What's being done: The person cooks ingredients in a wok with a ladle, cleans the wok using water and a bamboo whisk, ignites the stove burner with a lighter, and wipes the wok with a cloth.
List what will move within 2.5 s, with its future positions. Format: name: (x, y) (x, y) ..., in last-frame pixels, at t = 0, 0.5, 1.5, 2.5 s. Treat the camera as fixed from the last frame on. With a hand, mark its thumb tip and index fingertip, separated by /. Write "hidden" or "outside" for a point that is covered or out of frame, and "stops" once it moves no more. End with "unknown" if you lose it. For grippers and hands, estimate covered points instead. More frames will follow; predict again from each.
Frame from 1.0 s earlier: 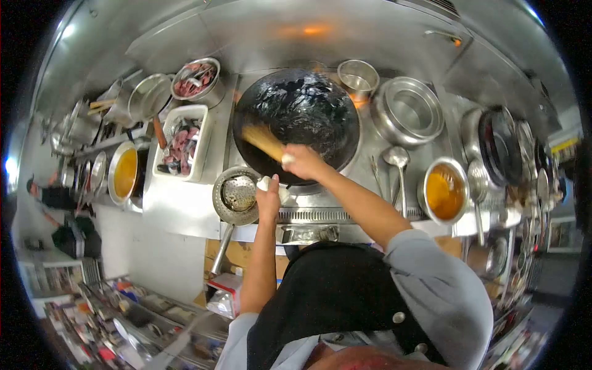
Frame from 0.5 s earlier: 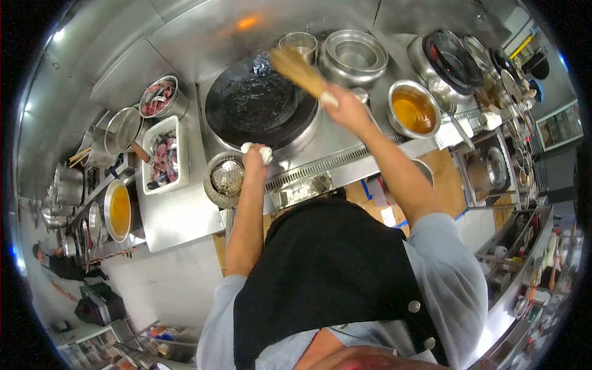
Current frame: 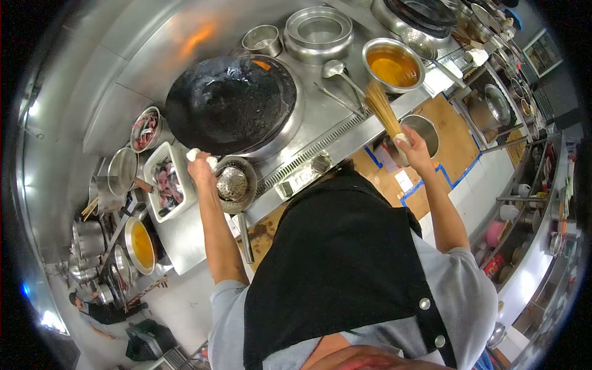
black wok: (231, 105) (228, 89) (228, 98) (231, 97)
bamboo whisk: (387, 118) (324, 54) (289, 53) (319, 108)
white cloth: (201, 158) (201, 152) (242, 148) (247, 187)
steel ladle: (346, 78) hidden hidden (341, 47)
left hand: (208, 153)/(205, 152) (208, 149)/(200, 147) (238, 139)/(239, 143) (251, 179)/(249, 175)
right hand: (395, 140)/(400, 126) (334, 70)/(334, 55) (304, 74)/(306, 58) (358, 90)/(360, 83)

